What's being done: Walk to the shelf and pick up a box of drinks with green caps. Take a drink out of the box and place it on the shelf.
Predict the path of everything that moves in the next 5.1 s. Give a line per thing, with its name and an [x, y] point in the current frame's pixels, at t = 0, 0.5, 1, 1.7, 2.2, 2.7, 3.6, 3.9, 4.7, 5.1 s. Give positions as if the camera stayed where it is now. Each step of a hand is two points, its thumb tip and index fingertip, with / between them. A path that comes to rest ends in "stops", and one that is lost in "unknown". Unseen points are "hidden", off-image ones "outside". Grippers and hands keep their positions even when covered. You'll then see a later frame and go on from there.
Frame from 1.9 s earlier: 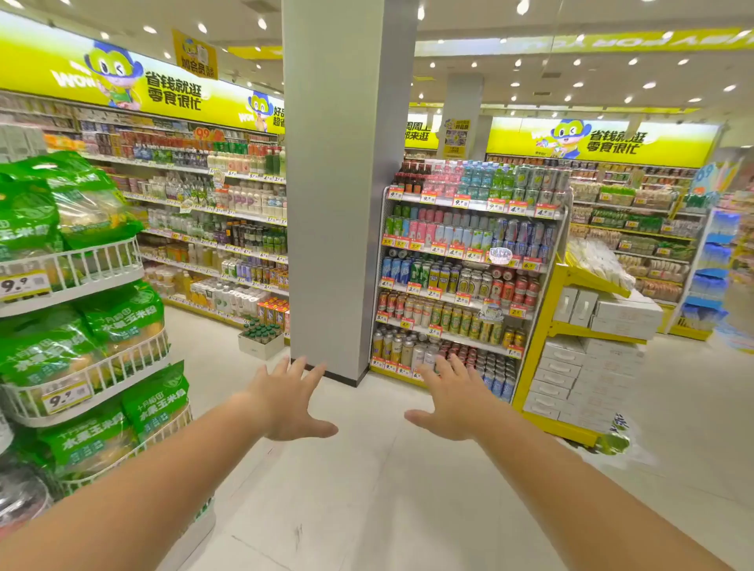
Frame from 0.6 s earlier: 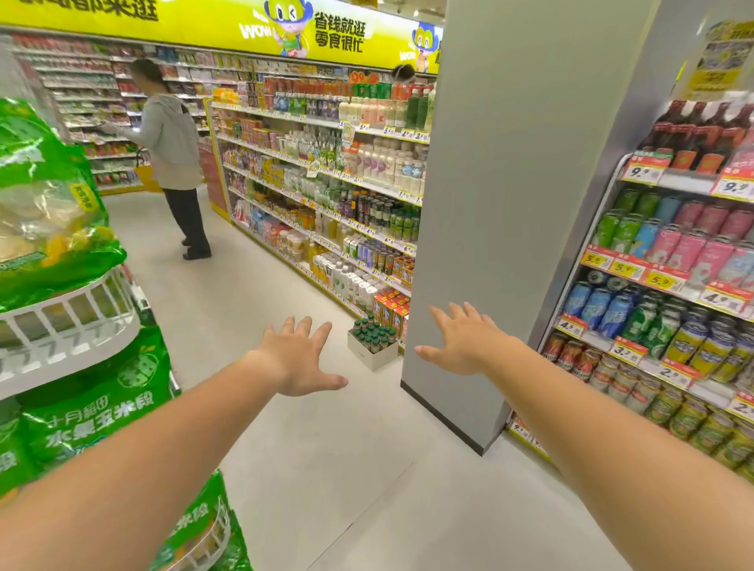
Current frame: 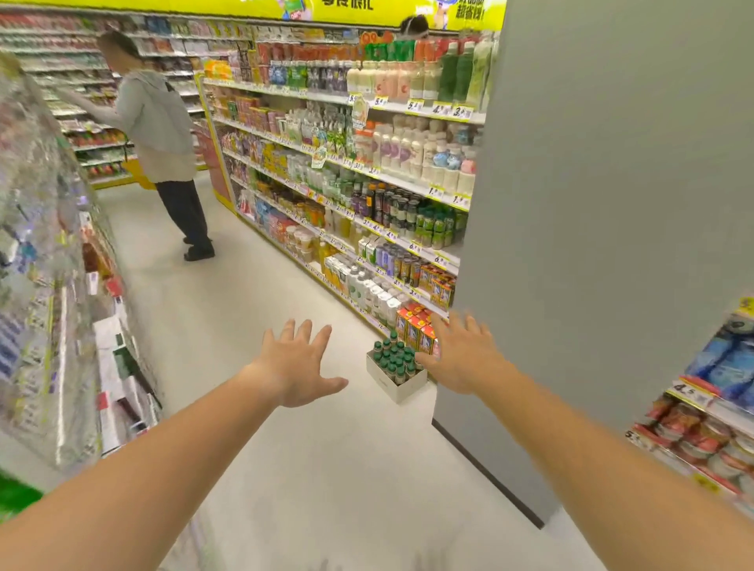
green-capped Starbucks coffee bottle: hidden hidden hidden [377, 340] [377, 340] [377, 340] [389, 329] [403, 297] [442, 231] [468, 216]
green-capped Starbucks coffee bottle: hidden hidden hidden [409, 368] [409, 368] [409, 368] [414, 344] [417, 310] [459, 240] [482, 223]
left hand: [347, 370]/[327, 315] [343, 270]/[330, 244] [338, 244]/[342, 228] [375, 265]/[385, 257] [373, 323]/[384, 313] [374, 351]/[383, 346] [389, 336]/[393, 330] [402, 307]/[406, 301] [449, 230]/[451, 230] [475, 217]/[474, 216]
right hand: [416, 345]/[431, 307] [391, 263]/[404, 247] [377, 242]/[396, 236] [401, 272]/[417, 271] [400, 339]/[414, 340] [410, 379]/[419, 374] [412, 350]/[416, 344] [419, 315]/[421, 310] [463, 239]/[466, 237] [485, 220]/[488, 221]

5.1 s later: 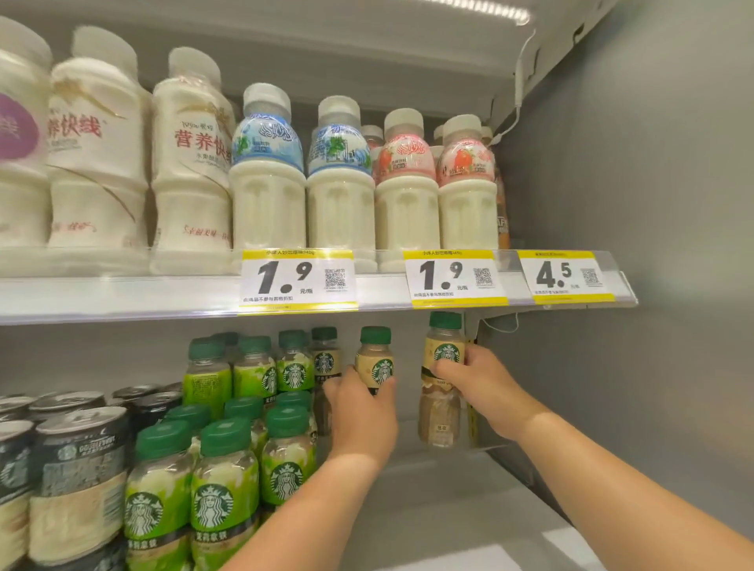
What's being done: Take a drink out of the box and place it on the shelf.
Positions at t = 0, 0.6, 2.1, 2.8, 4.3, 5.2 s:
green-capped Starbucks coffee bottle: [376, 379] [361, 381] [357, 376] stops
green-capped Starbucks coffee bottle: [442, 378] [411, 386] [388, 376] [388, 367] stops
left hand: [389, 375]/[375, 379] [371, 374]/[350, 368] [370, 406]/[352, 398] [380, 438]/[360, 420] unknown
right hand: [432, 368]/[431, 371] [401, 396]/[398, 382] [384, 409]/[391, 392] [423, 438]/[430, 388] outside outside

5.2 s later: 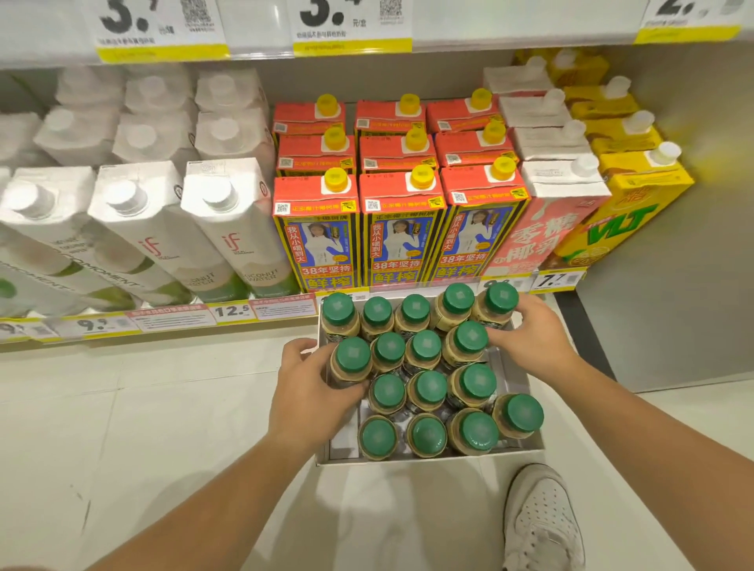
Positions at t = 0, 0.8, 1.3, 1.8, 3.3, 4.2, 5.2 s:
green-capped Starbucks coffee bottle: [349, 366] outside hidden hidden hidden hidden hidden
green-capped Starbucks coffee bottle: [495, 307] outside hidden hidden hidden hidden hidden
left hand: [372, 388]/[361, 351] outside unknown
right hand: [476, 329]/[484, 299] outside unknown

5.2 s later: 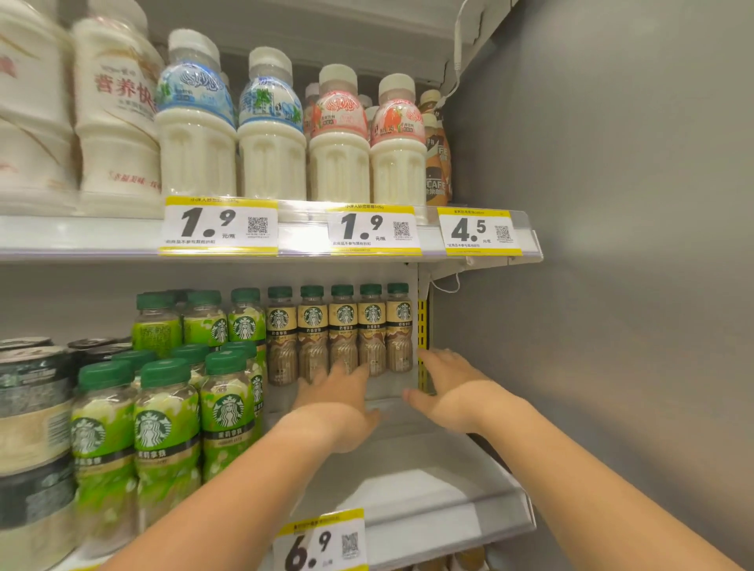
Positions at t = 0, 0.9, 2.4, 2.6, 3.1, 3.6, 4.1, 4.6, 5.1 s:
green-capped Starbucks coffee bottle: hidden hidden outside outside outside outside outside [277, 430] [306, 331]
green-capped Starbucks coffee bottle: hidden hidden outside outside outside outside outside [402, 433] [375, 334]
left hand: [378, 409]/[365, 361] outside outside outside outside outside outside [294, 439]/[280, 420] [323, 330]/[310, 329]
right hand: [403, 390]/[417, 345] outside outside outside outside outside outside [403, 420]/[394, 389] [371, 314]/[362, 312]

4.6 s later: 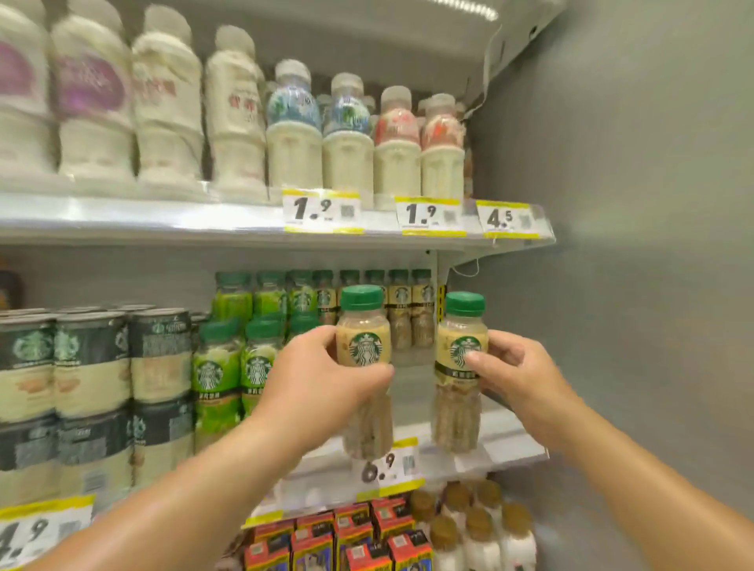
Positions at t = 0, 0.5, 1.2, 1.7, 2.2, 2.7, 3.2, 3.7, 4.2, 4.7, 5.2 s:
green-capped Starbucks coffee bottle: [365, 371] [354, 310] [339, 319] stops
green-capped Starbucks coffee bottle: [459, 372] [414, 311] [391, 319] [371, 318] stops
left hand: [389, 370]/[371, 361] [371, 308]/[359, 307] [351, 355]/[325, 330] [341, 349]/[324, 344] [334, 354]/[323, 352] [342, 360]/[333, 343] [353, 369]/[334, 338] [395, 417]/[374, 392] outside/[353, 539] outside outside
right hand: [461, 361]/[449, 343] [410, 295]/[402, 293] [382, 341]/[385, 326] [365, 339]/[374, 329] [364, 342]/[372, 333] [364, 337]/[368, 330] [394, 353]/[398, 329] [424, 402]/[433, 365] outside/[457, 538] outside outside

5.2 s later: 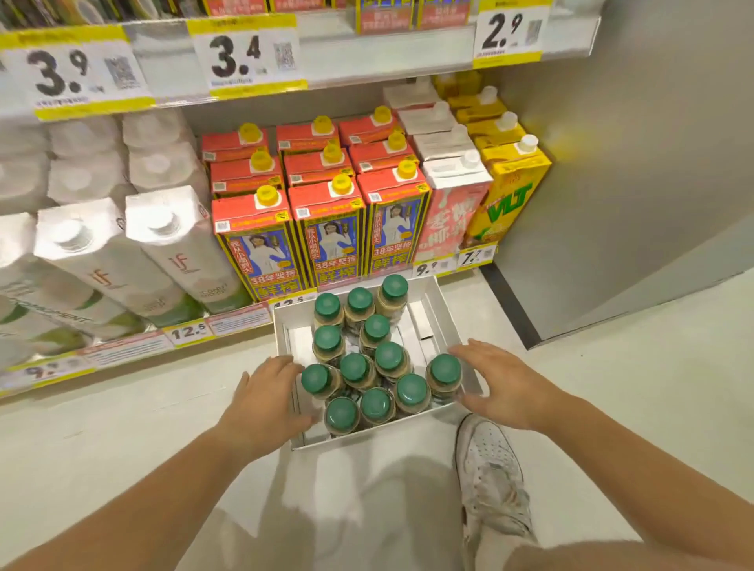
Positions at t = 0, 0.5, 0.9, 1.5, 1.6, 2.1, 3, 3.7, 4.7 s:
green-capped Starbucks coffee bottle: [322, 383] [329, 377] [336, 377] [340, 378] [341, 377] [332, 364] hidden hidden hidden
green-capped Starbucks coffee bottle: [444, 377] [446, 352] [461, 348] [467, 355] [467, 353] [469, 340] hidden hidden hidden
left hand: [317, 414]/[306, 365] [336, 398]/[327, 367] [336, 394]/[323, 372] [350, 385]/[329, 372] [357, 380]/[331, 368] [343, 366]/[335, 346] unknown
right hand: [457, 395]/[447, 348] [437, 382]/[436, 354] [448, 372]/[452, 345] [450, 378]/[455, 349] [450, 377]/[455, 348] [452, 362]/[456, 334] unknown

